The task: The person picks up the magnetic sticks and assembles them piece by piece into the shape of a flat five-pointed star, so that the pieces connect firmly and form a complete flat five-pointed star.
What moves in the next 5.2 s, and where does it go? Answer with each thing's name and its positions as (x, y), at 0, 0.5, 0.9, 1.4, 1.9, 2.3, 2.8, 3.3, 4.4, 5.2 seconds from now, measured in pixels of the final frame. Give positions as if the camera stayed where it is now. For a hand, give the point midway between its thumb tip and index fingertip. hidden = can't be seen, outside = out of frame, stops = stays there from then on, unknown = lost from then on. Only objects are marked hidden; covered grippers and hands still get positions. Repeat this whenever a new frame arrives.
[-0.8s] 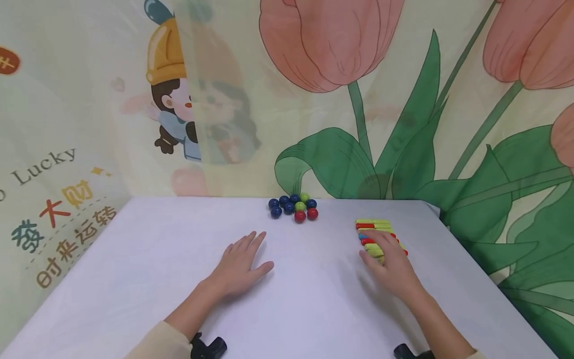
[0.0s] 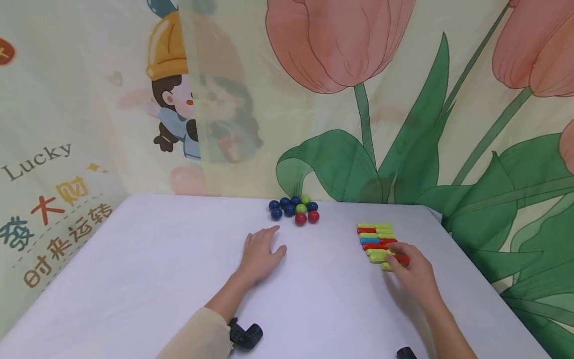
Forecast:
yellow-green magnetic stick: (389, 266) (391, 267) (390, 266) (388, 269) (383, 272) (377, 271) (342, 262) (315, 260) (308, 271) (303, 262)
red magnetic ball: (300, 219) (300, 219) (300, 219) (300, 219) (302, 218) (301, 221) (297, 227) (291, 238) (291, 270) (294, 273)
left hand: (281, 237) (293, 227) (297, 223) (299, 220) (299, 218) (299, 221) (295, 226) (291, 238) (292, 271) (296, 276)
right hand: (389, 253) (397, 263) (391, 268) (388, 273) (383, 275) (376, 275) (342, 265) (314, 262) (308, 272) (302, 261)

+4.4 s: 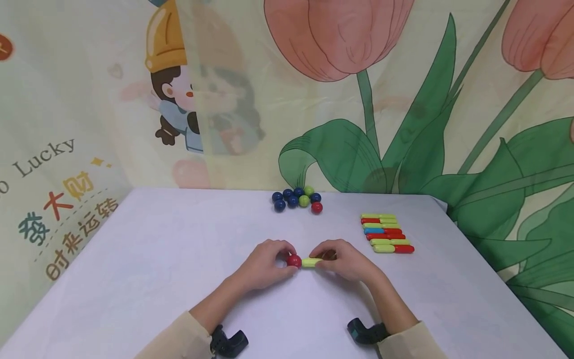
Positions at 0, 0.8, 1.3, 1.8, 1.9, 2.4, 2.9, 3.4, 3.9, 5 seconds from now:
yellow-green magnetic stick: (311, 262) (306, 253) (295, 246) (281, 236) (279, 235) (275, 235) stops
red magnetic ball: (294, 261) (297, 264) (297, 262) (285, 250) stops
yellow-green magnetic stick: (384, 248) (384, 248) (384, 248) (384, 248) (384, 248) (384, 248) (383, 248) (385, 253) (380, 247) (331, 243)
left hand: (295, 263) (300, 267) (297, 264) (285, 253) (284, 251) stops
right hand: (312, 263) (306, 252) (309, 248) (336, 237) (343, 235) (375, 238) (386, 250) (384, 256) (379, 253) (327, 245)

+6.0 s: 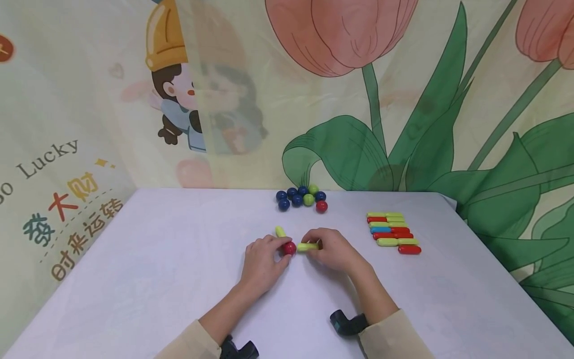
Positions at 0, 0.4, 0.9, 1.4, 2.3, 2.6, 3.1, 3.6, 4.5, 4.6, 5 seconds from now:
red magnetic ball: (321, 206) (321, 206) (321, 206) (321, 206) (321, 206) (323, 207) (325, 220) (326, 236) (320, 247) stops
right hand: (303, 250) (302, 251) (316, 225) (325, 210) (322, 206) (323, 209) (323, 220) (325, 236) (319, 247) stops

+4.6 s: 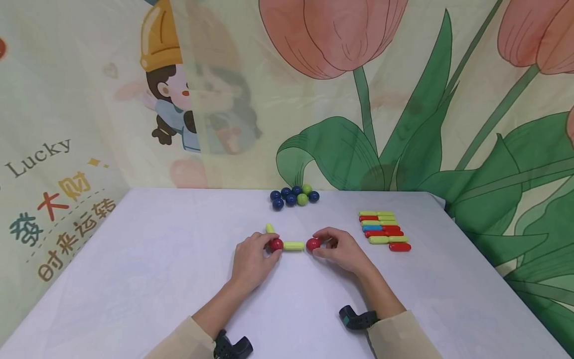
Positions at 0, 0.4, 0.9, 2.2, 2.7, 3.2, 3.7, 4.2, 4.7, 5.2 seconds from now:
red magnetic stick: (400, 246) (400, 246) (400, 246) (400, 246) (403, 250) (402, 248) (391, 232) (376, 228) (349, 228) (326, 229)
right hand: (312, 245) (315, 242) (338, 229) (397, 244) (397, 249) (398, 251) (391, 235) (373, 224) (347, 223) (326, 224)

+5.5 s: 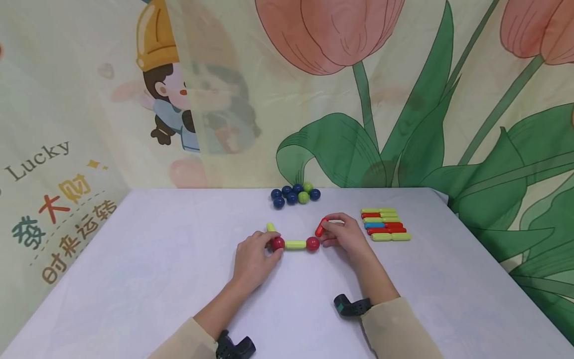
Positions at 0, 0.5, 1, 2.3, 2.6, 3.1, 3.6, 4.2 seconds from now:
red magnetic ball: (278, 243) (277, 244) (276, 243) (261, 239) stops
yellow-green magnetic stick: (296, 244) (295, 244) (294, 247) (272, 256) stops
red magnetic ball: (312, 243) (312, 244) (311, 249) (279, 271) stops
red magnetic stick: (321, 227) (319, 231) (320, 238) (299, 273) stops
left hand: (279, 244) (279, 244) (278, 241) (265, 236) stops
right hand: (323, 221) (320, 225) (321, 232) (312, 228) (319, 208) (319, 196) (316, 192) (318, 197)

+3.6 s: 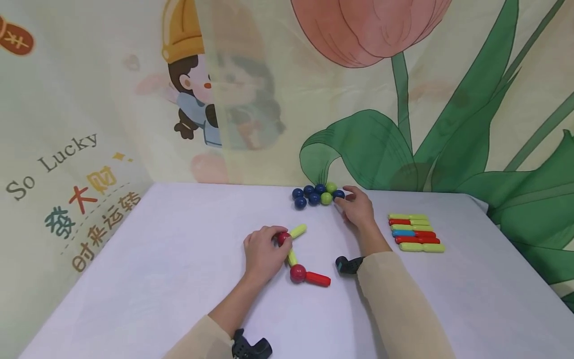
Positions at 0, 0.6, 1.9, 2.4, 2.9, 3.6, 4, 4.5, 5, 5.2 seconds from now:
yellow-green magnetic stick: (297, 231) (298, 232) (304, 235) (305, 235) (305, 234) (304, 234) (302, 232) (298, 234) (300, 243) (300, 242)
red magnetic ball: (283, 238) (284, 238) (290, 241) (290, 241) (290, 241) (288, 240) (287, 240) (286, 243) (292, 257) (292, 257)
yellow-green magnetic stick: (292, 257) (292, 258) (296, 260) (296, 260) (296, 260) (296, 259) (296, 259) (300, 262) (307, 271) (307, 270)
red magnetic ball: (298, 273) (298, 274) (300, 278) (300, 278) (301, 278) (299, 276) (302, 275) (313, 277) (322, 284) (322, 284)
red magnetic stick: (318, 279) (317, 279) (320, 285) (320, 286) (321, 285) (319, 284) (322, 281) (333, 277) (342, 280) (342, 280)
dark blue magnetic ball: (338, 195) (341, 200) (330, 219) (322, 227) (319, 226) (318, 227) (315, 225) (307, 223) (305, 229) (305, 229)
right hand: (341, 193) (342, 199) (328, 219) (322, 226) (322, 225) (327, 223) (352, 223) (398, 235) (402, 246) (401, 246)

